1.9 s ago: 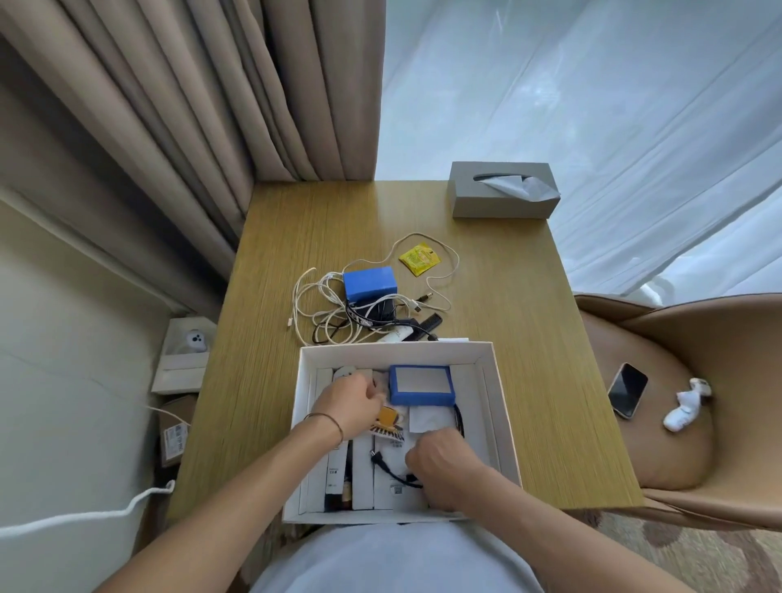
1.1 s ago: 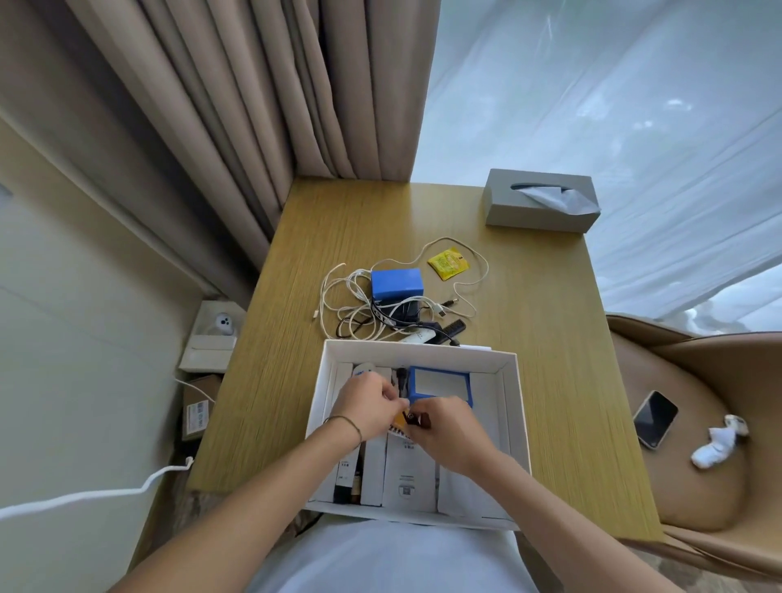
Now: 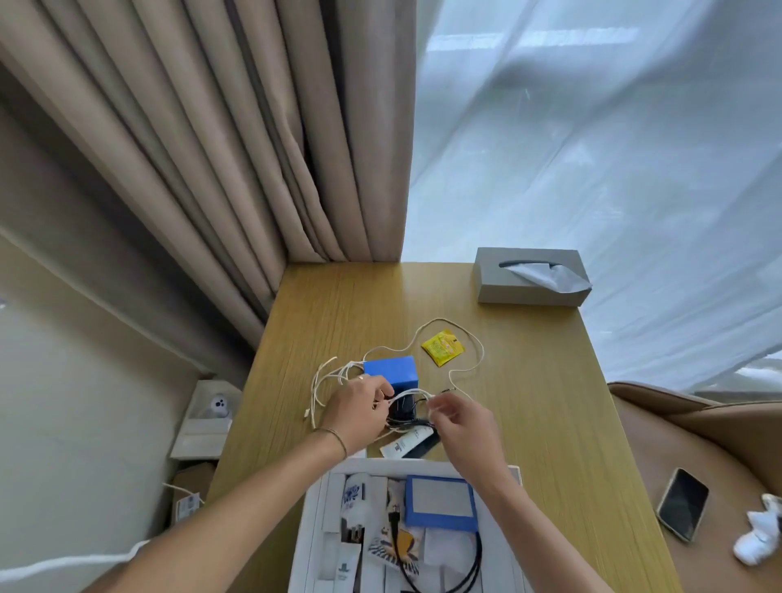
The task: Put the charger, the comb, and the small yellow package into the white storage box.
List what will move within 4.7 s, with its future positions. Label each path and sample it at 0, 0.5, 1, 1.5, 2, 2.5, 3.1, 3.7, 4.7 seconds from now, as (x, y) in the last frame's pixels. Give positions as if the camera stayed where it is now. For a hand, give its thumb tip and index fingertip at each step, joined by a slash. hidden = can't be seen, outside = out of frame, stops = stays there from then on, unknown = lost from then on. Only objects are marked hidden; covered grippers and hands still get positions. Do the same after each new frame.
blue box with white label: (392, 373) (401, 373) (402, 355) (429, 387) (413, 476) (409, 578) outside outside outside
left hand: (380, 398)/(391, 393) (384, 387)/(397, 357) (399, 374)/(401, 342) (418, 403)/(432, 354) (303, 449)/(348, 418) (368, 473)/(377, 506) (368, 490)/(378, 524) (401, 538)/(399, 559) (419, 564)/(433, 563)
right hand: (435, 410)/(424, 406) (443, 412)/(432, 404) (442, 406)/(430, 400) (459, 362)/(404, 396) (423, 471)/(406, 450) (421, 591)/(410, 553) outside/(426, 591) outside (452, 561)/(458, 572)

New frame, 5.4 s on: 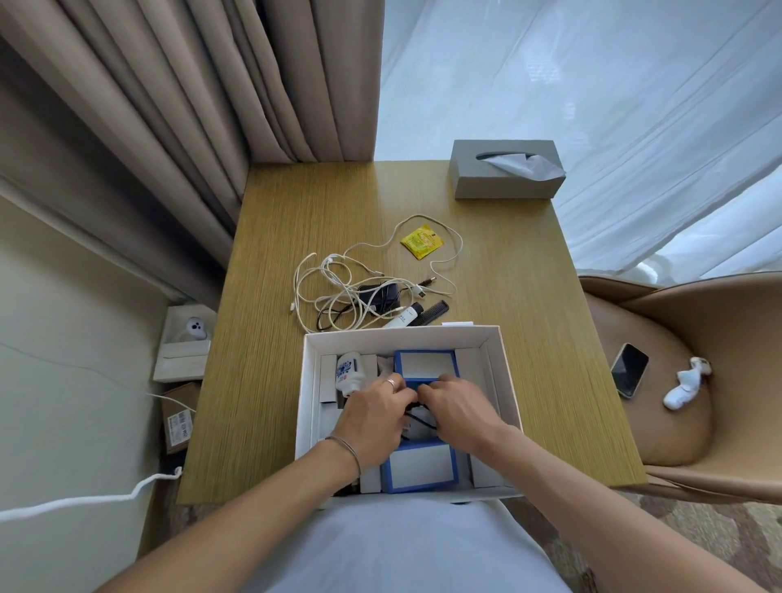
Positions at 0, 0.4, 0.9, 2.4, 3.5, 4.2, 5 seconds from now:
large white 120W charger: (457, 323) (457, 323) (457, 323) (469, 284) (437, 357) (430, 425) (440, 424)
small white tube with black cap: (404, 317) (404, 317) (404, 317) (400, 322) (412, 267) (383, 384) (376, 359)
left hand: (406, 409)/(415, 394) (422, 416)/(422, 411) (444, 366)/(453, 358) (403, 305)/(401, 308) (408, 246)/(390, 263) (370, 367)/(341, 393) (393, 361)/(379, 351)
right hand: (440, 410)/(426, 400) (440, 378)/(431, 383) (471, 304)/(458, 302) (458, 282)/(464, 275) (432, 354)/(435, 332) (429, 419)/(419, 398) (436, 404)/(426, 390)

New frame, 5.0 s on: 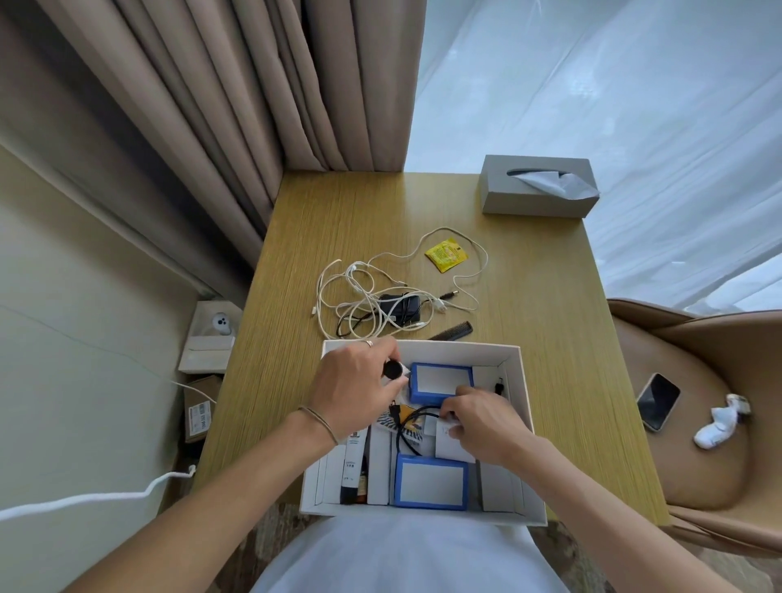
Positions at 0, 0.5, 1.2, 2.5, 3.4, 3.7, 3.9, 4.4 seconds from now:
small white tube with black cap: (392, 370) (421, 386) (427, 367) stops
black comb: (451, 333) (451, 333) (451, 333) (428, 323) (404, 451) (396, 449) (386, 451) (366, 456)
small white plug charger: (360, 339) (360, 339) (360, 339) hidden (334, 280) (325, 284) (336, 309) (406, 380)
left hand: (409, 374)/(395, 363) (407, 426)/(403, 400) (367, 303)/(367, 309) (361, 339)/(365, 339) (348, 296)/(334, 270) (342, 297)/(323, 273) (355, 324)/(336, 298) (422, 398)/(409, 368)
right hand: (449, 420)/(440, 405) (442, 399)/(435, 395) (443, 327)/(437, 321) (429, 324)/(439, 324) (392, 435)/(404, 453) (394, 434)/(397, 456) (387, 440)/(396, 468) (440, 417)/(443, 438)

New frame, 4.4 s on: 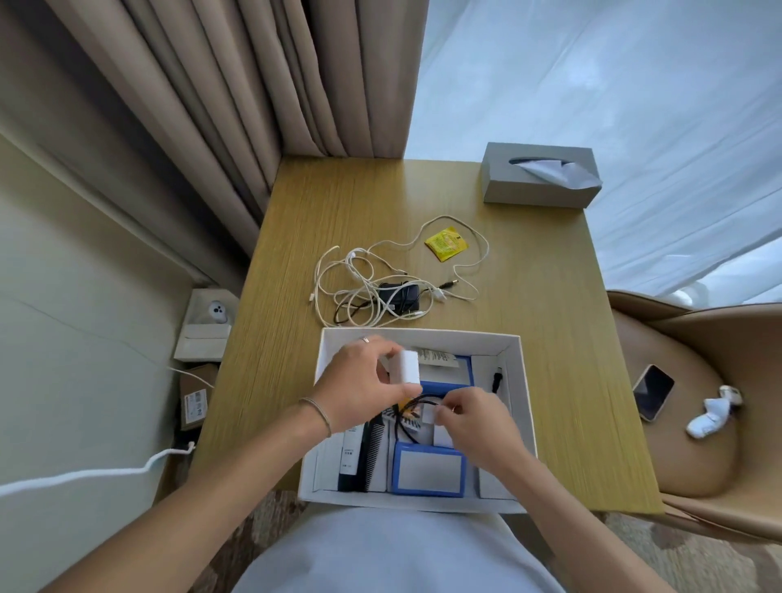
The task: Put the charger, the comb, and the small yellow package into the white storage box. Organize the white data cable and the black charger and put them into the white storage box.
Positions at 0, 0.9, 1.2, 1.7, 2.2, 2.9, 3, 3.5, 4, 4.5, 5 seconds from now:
small white plug charger: (404, 368) (426, 418) (418, 422) stops
small yellow packet: (446, 243) (446, 243) (446, 243) (446, 243) (432, 247) (441, 242) (444, 251) (464, 313) (444, 389) (447, 413) (447, 413)
white USB data cable: (342, 297) (342, 297) (342, 297) (342, 297) (342, 297) (342, 297) (342, 297) (343, 275) (343, 276) (370, 245) (296, 196)
left hand: (421, 386)/(407, 357) (439, 417)/(419, 401) (432, 352)/(426, 355) (411, 272)/(419, 273) (402, 280)/(410, 281) (415, 301)/(414, 292) (418, 307)/(413, 298) (410, 307)/(409, 312) (404, 317)/(404, 324) (421, 241)/(407, 272) (183, 117)/(197, 144)
right hand: (438, 406)/(440, 426) (464, 397)/(456, 409) (468, 326)/(462, 338) (463, 246)/(453, 253) (442, 251)/(433, 233) (438, 242)/(451, 247) (441, 246)/(454, 254) (463, 293)/(464, 296) (443, 371)/(439, 366) (419, 290)/(413, 275) (389, 190)/(385, 219)

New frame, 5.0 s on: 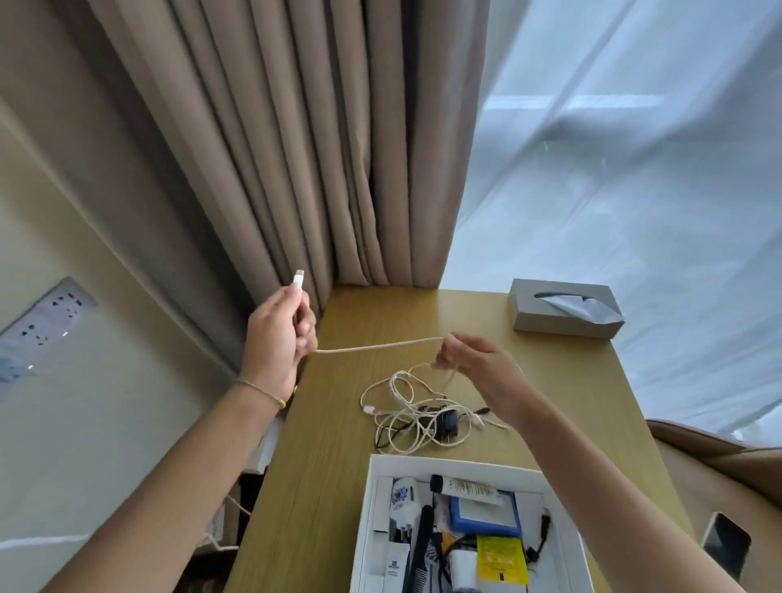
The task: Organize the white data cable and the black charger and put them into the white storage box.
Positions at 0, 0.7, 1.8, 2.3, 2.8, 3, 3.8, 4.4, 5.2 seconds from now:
white USB data cable: (373, 347) (414, 371) (419, 421) (429, 480) (440, 491) (444, 489) (452, 523) stops
left hand: (296, 288)/(306, 309) (409, 347)/(419, 380) (444, 377)/(432, 429) (411, 386)/(395, 423) (408, 399)/(423, 436) (424, 412)/(439, 444) (388, 466)/(400, 493) (400, 438)/(408, 455) (395, 381)/(387, 366)
right hand: (443, 339)/(440, 363) (414, 360)/(427, 387) (451, 402)/(477, 423) (458, 418)/(432, 413) (418, 518)/(417, 478) (427, 515)/(419, 495) (487, 532)/(478, 510) (483, 479)/(470, 454) (478, 402)/(464, 398)

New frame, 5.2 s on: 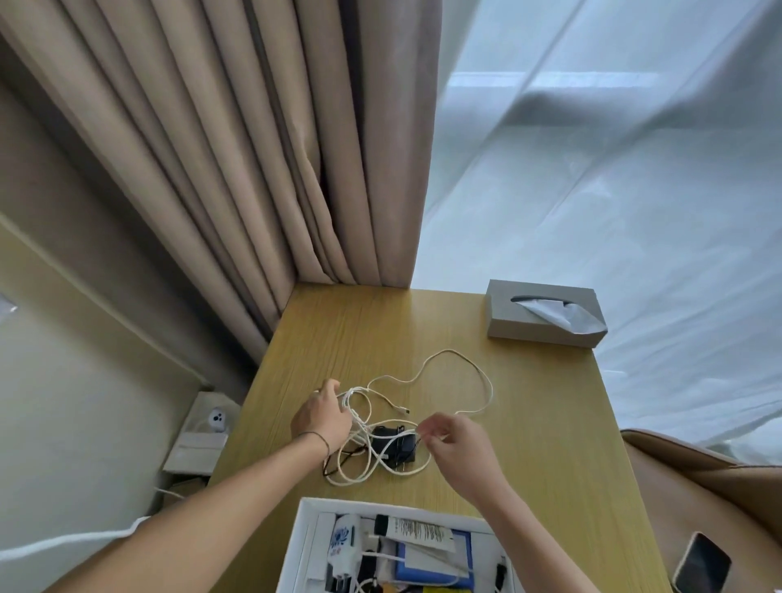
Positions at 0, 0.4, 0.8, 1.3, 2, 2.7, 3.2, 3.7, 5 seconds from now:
long thin white cable: (364, 391) (372, 379) (400, 354) (398, 328) (292, 446) (363, 405) (309, 503) (363, 546) (285, 448)
left hand: (343, 402)/(337, 383) (363, 381)/(355, 396) (395, 356)/(377, 385) (372, 263)/(405, 314) (292, 301)/(304, 317) (356, 379)/(399, 414) (305, 351)/(324, 403) (413, 543)/(381, 558) (301, 420)/(320, 443)
right hand: (429, 434)/(413, 429) (437, 433)/(424, 429) (464, 409)/(450, 406) (383, 405)/(442, 290) (367, 448)/(371, 484) (407, 439)/(407, 489) (373, 542)/(383, 578) (392, 488)/(417, 532) (400, 419)/(378, 448)

